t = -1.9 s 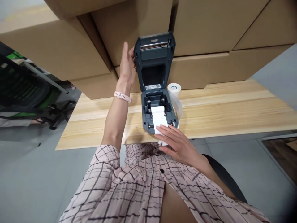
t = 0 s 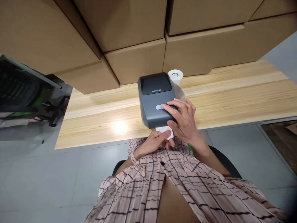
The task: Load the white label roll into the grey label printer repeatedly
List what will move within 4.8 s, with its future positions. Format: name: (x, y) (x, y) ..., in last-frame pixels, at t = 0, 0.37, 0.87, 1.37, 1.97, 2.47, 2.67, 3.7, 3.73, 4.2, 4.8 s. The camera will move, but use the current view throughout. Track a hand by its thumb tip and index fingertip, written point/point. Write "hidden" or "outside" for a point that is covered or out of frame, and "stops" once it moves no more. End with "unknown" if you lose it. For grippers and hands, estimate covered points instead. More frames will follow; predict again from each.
grey label printer: (157, 99) (157, 98) (157, 100) (155, 87) (154, 81) (154, 81) (155, 81) (154, 80) (154, 81) (153, 76) (152, 78)
small narrow white label roll: hidden hidden hidden (157, 102) (156, 104) (215, 86) (204, 89) (193, 90) stops
large wide white label roll: (175, 77) (175, 77) (175, 77) (175, 77) (175, 77) (175, 77) (175, 77) (175, 77) (177, 76) (151, 94) (150, 99)
left hand: (174, 131)/(174, 147) (173, 130)/(172, 145) (170, 131)/(171, 144) (139, 103)/(137, 102) (148, 99)/(140, 86) (144, 100)/(137, 85) (144, 100)/(140, 85) (145, 100)/(139, 85) (145, 100)/(139, 85) (145, 101)/(141, 87) (144, 102)/(141, 87)
right hand: (168, 123)/(160, 104) (168, 121)/(159, 106) (164, 119)/(162, 106) (160, 77)/(179, 25) (148, 102)/(148, 101) (216, 78)/(204, 71) (206, 80)/(197, 78) (175, 82)/(172, 72) (176, 79)/(173, 70) (154, 103)/(147, 92) (154, 108)/(151, 98)

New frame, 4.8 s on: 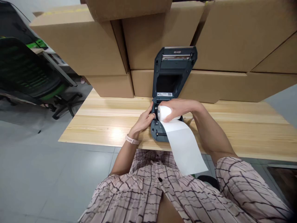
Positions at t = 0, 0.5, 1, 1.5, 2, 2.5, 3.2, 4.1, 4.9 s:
grey label printer: (167, 96) (168, 98) (167, 99) (168, 100) (169, 99) (166, 98) (168, 115) stops
left hand: (155, 115)/(155, 101) (154, 114)/(154, 99) (156, 113)/(155, 100) (156, 113)/(155, 100) (164, 132)/(167, 117) (166, 151)/(175, 143) (160, 138)/(165, 124) (173, 154)/(169, 161) (147, 138)/(150, 134)
right hand: (164, 122)/(162, 113) (159, 121)/(160, 111) (162, 133)/(159, 121) (158, 146)/(160, 127) (166, 161)/(160, 141) (209, 40)/(198, 34) (181, 141)/(169, 129) (191, 140)/(175, 132) (163, 134)/(168, 126)

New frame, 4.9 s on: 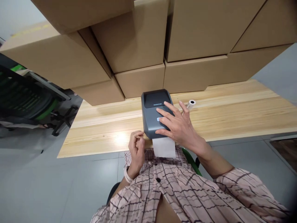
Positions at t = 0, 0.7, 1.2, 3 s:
grey label printer: (158, 113) (159, 113) (156, 100) (157, 100)
left hand: (141, 138)/(144, 134) (145, 138)/(142, 123) (143, 106)/(138, 100) (146, 115)/(143, 103)
right hand: (154, 132)/(159, 122) (180, 135)/(175, 117) (172, 70)/(172, 45) unknown

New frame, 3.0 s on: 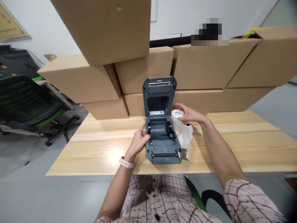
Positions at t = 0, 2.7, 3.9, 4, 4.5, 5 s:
small narrow white label roll: (188, 126) (159, 137) (160, 137) (160, 137) stops

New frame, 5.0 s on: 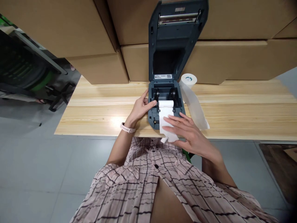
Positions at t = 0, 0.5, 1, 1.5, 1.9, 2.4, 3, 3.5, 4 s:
grey label printer: (165, 81) (166, 81) (170, 101) (169, 102) (168, 103) (167, 103) (170, 90) (166, 81) (167, 81)
small narrow white label roll: (166, 104) (166, 105) hidden hidden hidden hidden (165, 104) (165, 101) (220, 100)
left hand: (156, 100)/(151, 89) (169, 132)/(174, 123) (147, 125)/(151, 115) (154, 121)/(164, 113) (165, 136)/(169, 135) (164, 133)/(166, 132) (154, 99)/(147, 87) (158, 100)/(152, 85) (153, 101)/(150, 84)
right hand: (169, 141)/(162, 130) (218, 8)/(204, 2) (184, 112)/(173, 101) (182, 116)/(170, 106) (182, 115)/(170, 107) (167, 120)/(163, 109) (202, 63)/(218, 15) (163, 95)/(161, 96) (216, 105)/(212, 90)

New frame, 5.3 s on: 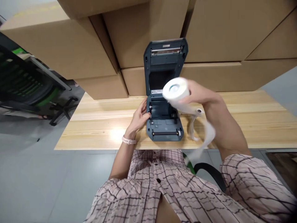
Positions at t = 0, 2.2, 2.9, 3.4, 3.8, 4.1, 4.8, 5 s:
grey label printer: (162, 98) (165, 102) (164, 114) stops
large wide white label roll: (177, 92) (163, 112) hidden hidden hidden hidden hidden hidden
left hand: (152, 114)/(148, 97) (164, 159)/(172, 157) (159, 125)/(150, 111) (156, 150)/(152, 147) (167, 151)/(162, 157) (143, 140)/(142, 133) (154, 139)/(146, 122) (153, 138)/(146, 121)
right hand: (170, 111)/(163, 94) (206, 66)/(181, 60) (178, 130)/(182, 111) (178, 130)/(185, 112) (178, 130)/(180, 115) (168, 131)/(164, 123) (183, 136)/(184, 119) (184, 138)/(184, 119)

